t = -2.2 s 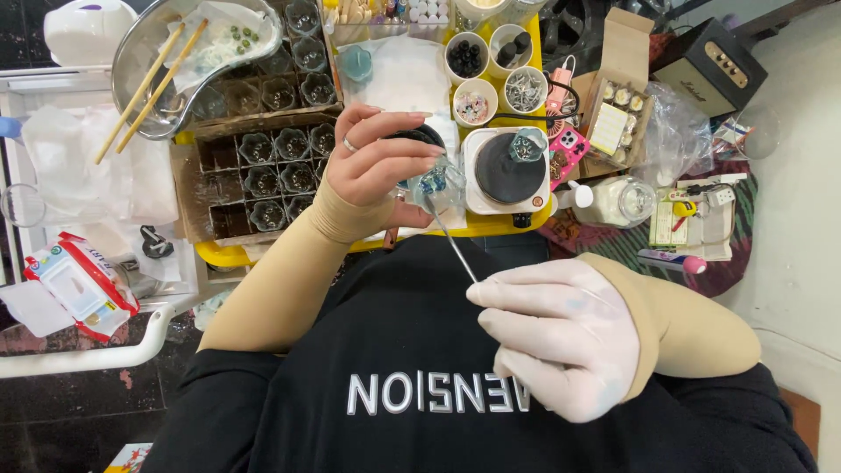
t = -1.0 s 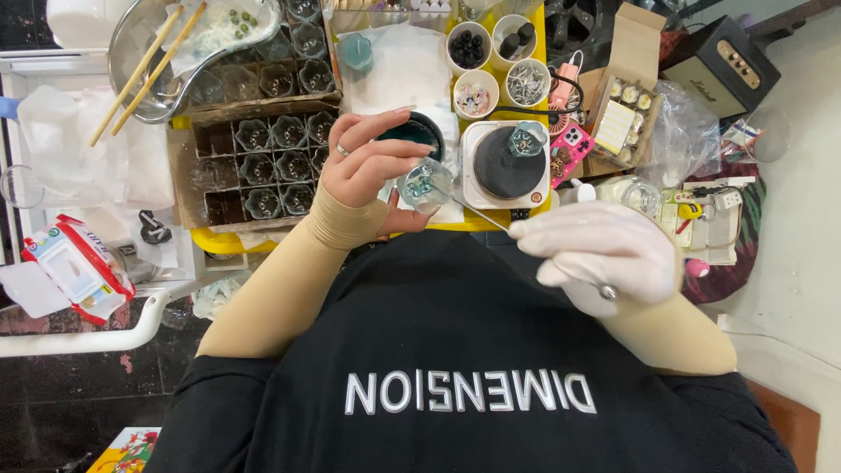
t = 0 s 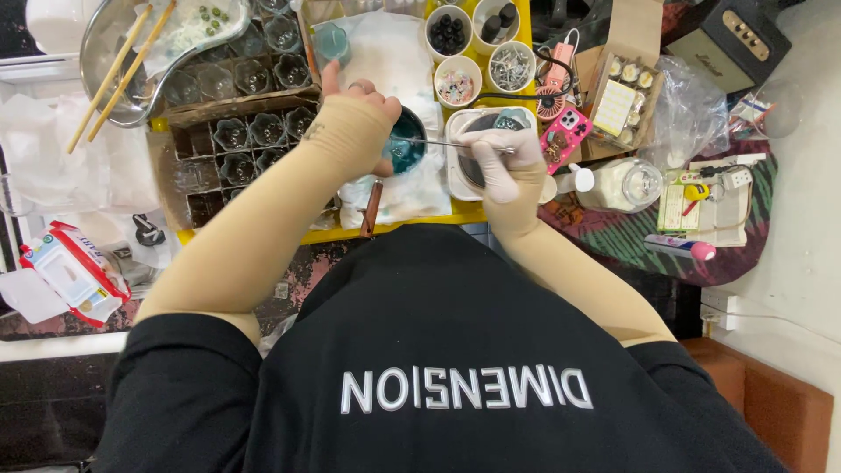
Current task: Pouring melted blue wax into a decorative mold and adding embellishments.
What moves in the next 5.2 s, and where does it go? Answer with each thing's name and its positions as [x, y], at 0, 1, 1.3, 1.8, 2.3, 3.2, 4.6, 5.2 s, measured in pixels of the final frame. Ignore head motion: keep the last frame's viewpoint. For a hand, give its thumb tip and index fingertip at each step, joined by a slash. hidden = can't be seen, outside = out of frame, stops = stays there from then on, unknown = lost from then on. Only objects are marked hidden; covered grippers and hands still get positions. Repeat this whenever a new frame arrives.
long metal spoon: [447, 145] [417, 158] [420, 155] [454, 127] [451, 131] [423, 163] [602, 147] [618, 169]
left hand: [384, 173]/[381, 117] [347, 151]/[375, 111] [349, 148]/[377, 110] [371, 116]/[377, 113] [380, 102]/[375, 107] [212, 173]/[170, 169] [440, 167]/[425, 129] [507, 154]/[480, 113]
right hand: [480, 144]/[488, 143] [445, 177]/[445, 179] [448, 177]/[449, 177] [488, 132]/[492, 132] [488, 137]/[494, 137] [449, 189]/[453, 181] [671, 170]/[673, 169] [681, 193]/[684, 194]

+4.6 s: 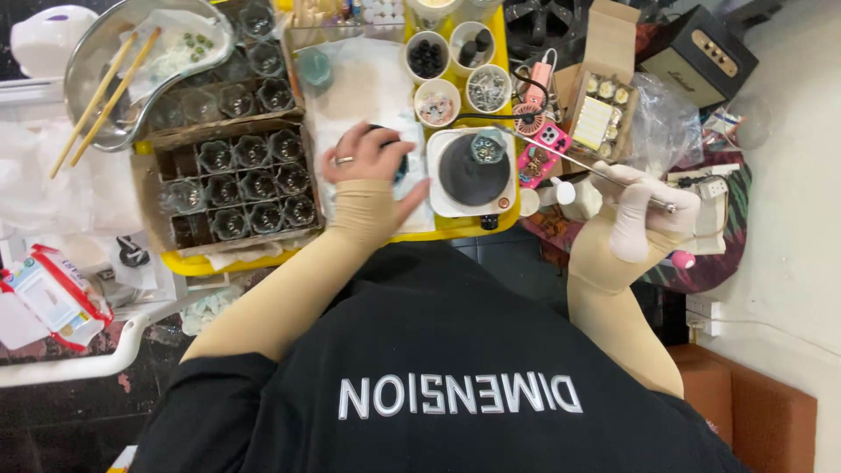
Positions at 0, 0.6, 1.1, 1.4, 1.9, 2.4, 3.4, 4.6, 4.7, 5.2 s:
long metal spoon: [578, 164] [595, 183] [596, 186] [609, 190] [623, 188] [609, 187] [545, 210] [295, 285] [309, 284] [329, 278]
clear flower-shaped glass cup: [488, 147] [488, 147] [473, 162] [473, 173] [479, 166] [481, 165] [438, 177] [319, 193] stops
left hand: [426, 185]/[410, 148] [490, 170]/[462, 131] [449, 181]/[479, 156] [457, 175]/[478, 187] [490, 197]/[452, 152] [485, 188]/[464, 153] [448, 200]/[427, 163] [327, 215]/[297, 187] [329, 213]/[299, 186] [334, 216]/[303, 182]
right hand: [642, 185]/[645, 183] [654, 205]/[657, 206] [652, 206]/[659, 206] [677, 218]/[677, 219] [687, 208]/[686, 211] [671, 201]/[672, 201] [619, 220]/[634, 218] [311, 351]/[312, 340] [328, 361]/[324, 349] [347, 334]/[353, 323]

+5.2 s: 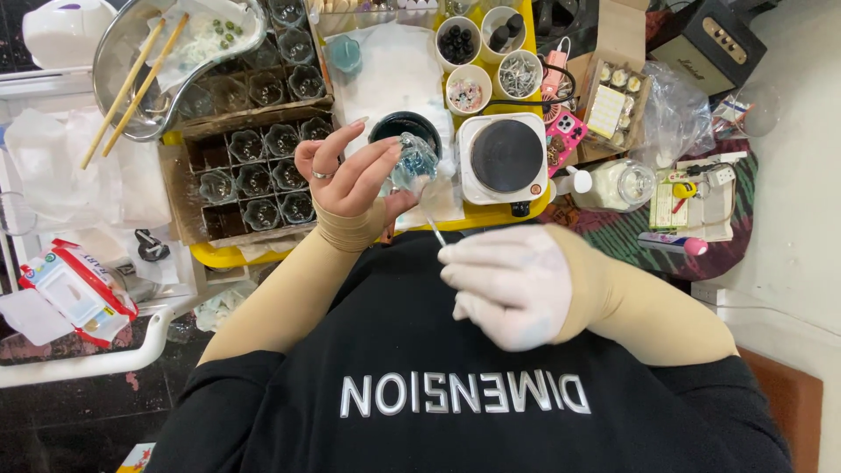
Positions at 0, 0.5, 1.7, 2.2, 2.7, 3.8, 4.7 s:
long metal spoon: [443, 242] [454, 229] [469, 230] [471, 232] [472, 245] [456, 238] [450, 247]
left hand: [424, 184]/[397, 149] [430, 180]/[406, 149] [435, 181]/[406, 148] [434, 183]/[409, 151] [437, 189]/[412, 150] [440, 179]/[412, 141] [442, 175]/[412, 141]
right hand: [460, 299]/[474, 286] [477, 300]/[477, 288] [488, 295]/[495, 290] [493, 301]/[504, 289] [495, 308]/[509, 288] [469, 298]/[480, 293] [469, 322]/[469, 306]

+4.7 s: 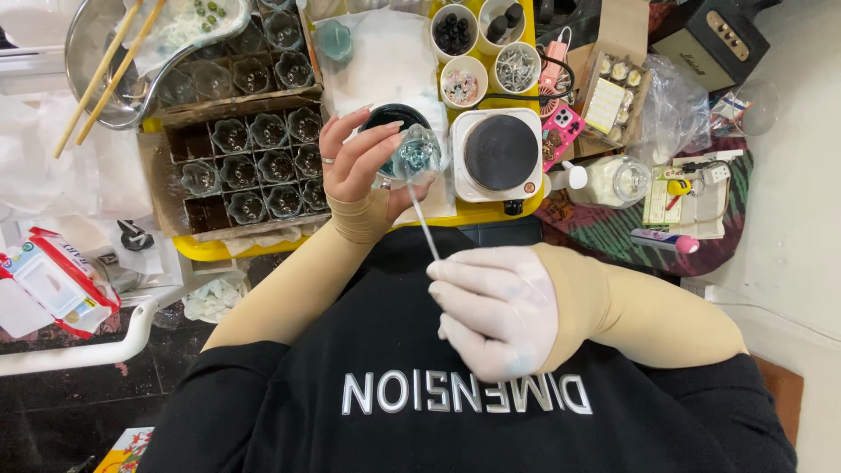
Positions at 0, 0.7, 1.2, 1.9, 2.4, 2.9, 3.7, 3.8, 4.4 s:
long metal spoon: [434, 251] [426, 252] [477, 210] [470, 166] [476, 160] [472, 157] [491, 136] [491, 135] [468, 160]
clear flower-shaped glass cup: [415, 154] [416, 152] [412, 168] [395, 156] hidden hidden hidden hidden [302, 149]
left hand: [432, 175]/[401, 140] [431, 178]/[403, 144] [423, 187]/[401, 149] [399, 176]/[386, 136] [382, 158]/[386, 128] [383, 127]/[384, 117] [408, 121]/[405, 127] [408, 116]/[403, 128] [322, 167]/[284, 142]
right hand: [451, 328]/[450, 312] [455, 338]/[448, 320] [512, 242]/[510, 250] [494, 173]/[504, 176] [493, 164]/[498, 162] [495, 166]/[504, 167] [528, 128]/[530, 130] [527, 127]/[529, 130] [496, 171]/[502, 167]

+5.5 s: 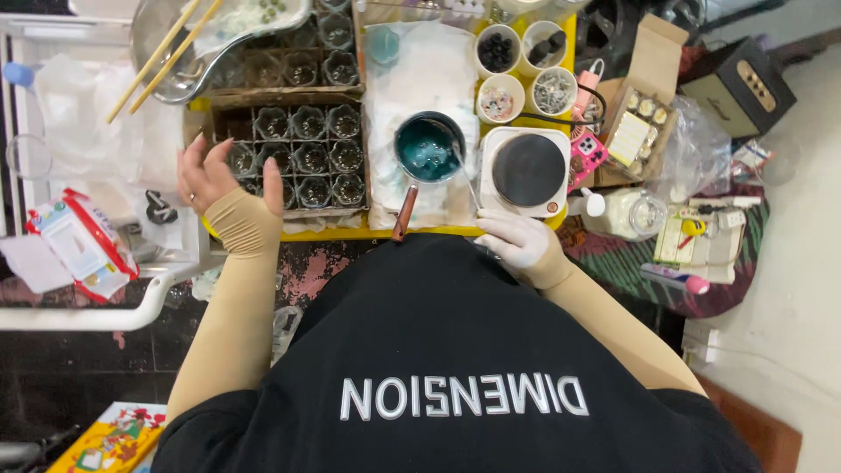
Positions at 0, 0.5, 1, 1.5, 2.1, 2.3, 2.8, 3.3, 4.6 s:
long metal spoon: [473, 194] [462, 201] [509, 219] [495, 184] [509, 201] [524, 205] [505, 213] [570, 217] [661, 160]
flower-shaped cup of blue wax: [382, 46] [382, 46] [382, 46] [382, 46] [382, 46] [382, 46] [385, 42] [445, 109] [563, 163]
left hand: [269, 162]/[227, 143] [342, 148]/[320, 119] [344, 148]/[326, 119] [343, 148]/[326, 117] [349, 133]/[335, 97] [376, 101]/[365, 55] [394, 66]/[369, 27] [446, 138]/[443, 95] [572, 187]/[578, 152]
right hand: [483, 242]/[486, 234] [463, 257]/[469, 254] [501, 253]/[498, 254] [530, 212]/[532, 215] [549, 237]/[548, 237] [567, 249]/[564, 249] [549, 254]/[547, 256] [614, 269]/[607, 276] [678, 157]/[697, 152]

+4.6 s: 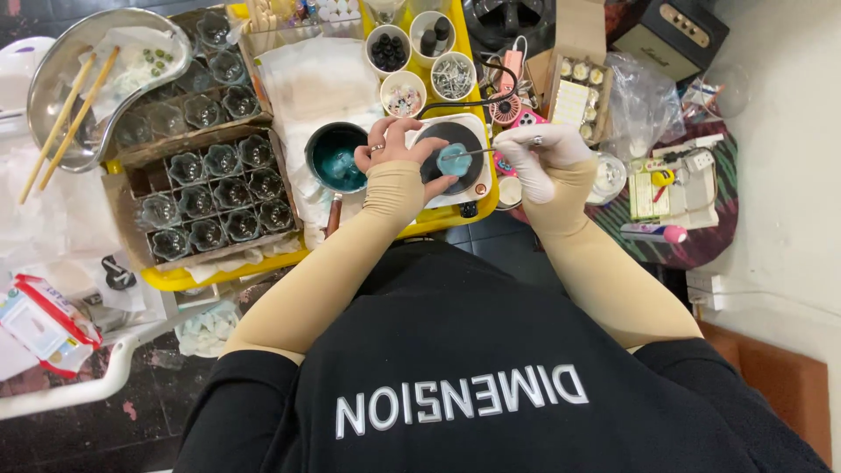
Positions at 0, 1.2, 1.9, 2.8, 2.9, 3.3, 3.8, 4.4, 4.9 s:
long metal spoon: [493, 150] [471, 166] [485, 160] [485, 155] [476, 162] [476, 162] [483, 170] [473, 162] [480, 161]
left hand: [450, 186]/[444, 151] [448, 192]/[445, 156] [448, 189]/[446, 155] [455, 199]/[444, 147] [462, 196]/[439, 155] [453, 193]/[441, 161] [448, 197]/[449, 162] [458, 199]/[436, 167] [444, 195]/[435, 158]
right hand: [508, 144]/[521, 136] [473, 165]/[473, 162] [498, 146]/[494, 147] [505, 150]/[499, 147] [497, 149]/[490, 146] [492, 153]/[486, 151] [505, 159]/[491, 159] [493, 153]/[483, 153] [499, 159]/[490, 159]

